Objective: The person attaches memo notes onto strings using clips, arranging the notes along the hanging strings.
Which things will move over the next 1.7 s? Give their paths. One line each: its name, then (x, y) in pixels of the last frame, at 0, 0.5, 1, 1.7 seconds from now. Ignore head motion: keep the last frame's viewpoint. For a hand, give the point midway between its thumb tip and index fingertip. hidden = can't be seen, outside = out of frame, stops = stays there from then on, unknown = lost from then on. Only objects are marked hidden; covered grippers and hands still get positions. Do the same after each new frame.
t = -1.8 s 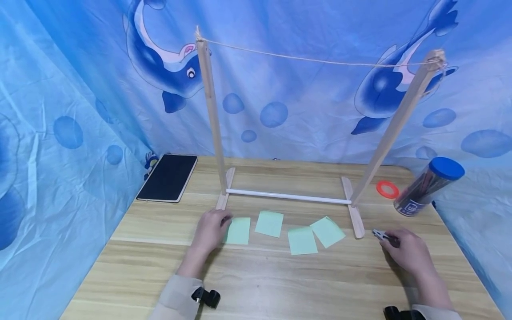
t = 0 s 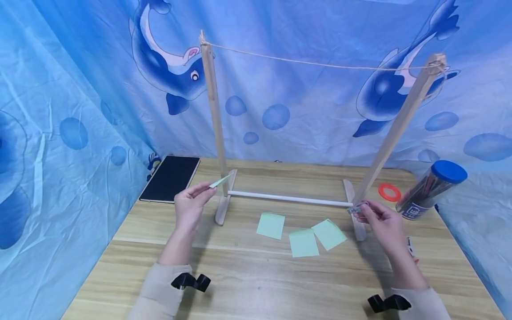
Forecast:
green memo note: (220, 181) (228, 163) (232, 155) (232, 110)
gray clothespin: (357, 210) (333, 182) (317, 149) (271, 69)
left hand: (208, 187) (210, 168) (212, 144) (210, 90)
right hand: (360, 205) (335, 178) (317, 144) (272, 49)

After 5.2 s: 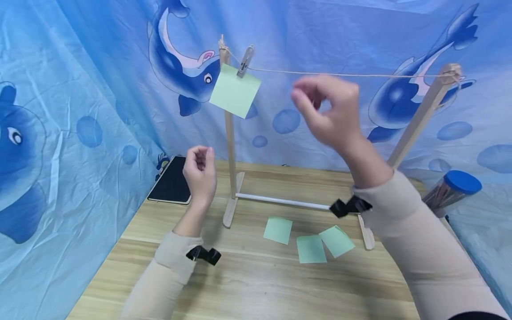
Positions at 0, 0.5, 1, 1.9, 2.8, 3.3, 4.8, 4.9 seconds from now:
green memo note: (278, 230) (278, 230) (278, 230) (277, 234) (276, 233) (273, 225) (291, 163) (289, 149)
gray clothespin: hidden hidden hidden hidden (402, 246) (400, 248) (379, 189) (377, 181)
left hand: (204, 148) (243, 195) (263, 222) (263, 225) (262, 225) (256, 220) (265, 150) (263, 144)
right hand: (290, 88) (311, 183) (354, 219) (390, 256) (400, 255) (404, 248) (377, 186) (376, 178)

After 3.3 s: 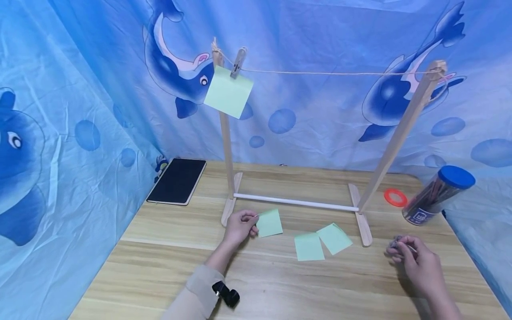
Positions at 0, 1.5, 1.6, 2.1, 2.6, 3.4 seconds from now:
green memo note: (269, 223) (281, 160) (279, 146) (281, 137) (281, 122) (277, 110)
gray clothespin: (396, 244) (372, 185) (370, 177) (349, 135) (322, 87) (285, 58)
left hand: (254, 219) (259, 150) (257, 143) (258, 123) (260, 113) (260, 90)
right hand: (399, 244) (370, 182) (368, 174) (348, 127) (318, 76) (281, 35)

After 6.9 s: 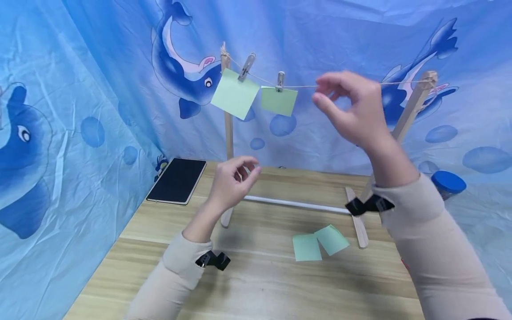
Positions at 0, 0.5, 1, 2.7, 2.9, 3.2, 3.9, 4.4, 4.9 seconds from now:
green memo note: (306, 247) (306, 247) (306, 247) (295, 226) (293, 219) (287, 211) (291, 191) (312, 175) (321, 153)
red clothespin: hidden hidden hidden (415, 268) (415, 266) (415, 265) (401, 226) (378, 180) (354, 150)
left hand: (254, 168) (267, 214) (281, 233) (286, 227) (282, 221) (274, 215) (278, 183) (295, 165) (302, 146)
right hand: (311, 89) (344, 186) (377, 227) (411, 276) unknown

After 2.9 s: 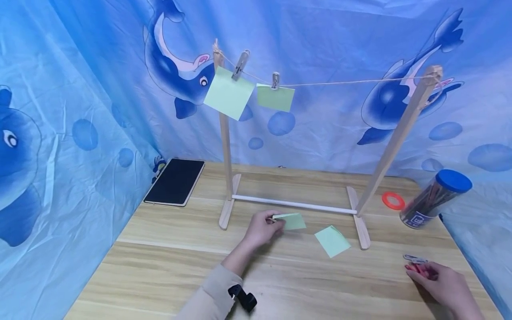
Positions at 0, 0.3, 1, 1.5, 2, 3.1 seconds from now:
green memo note: (291, 221) (285, 213) (288, 194) (309, 178) (319, 154) (325, 113)
red clothespin: (419, 268) (419, 266) (404, 228) (379, 181) (354, 151) (335, 68)
left hand: (281, 223) (273, 216) (276, 185) (293, 167) (299, 147) (306, 100)

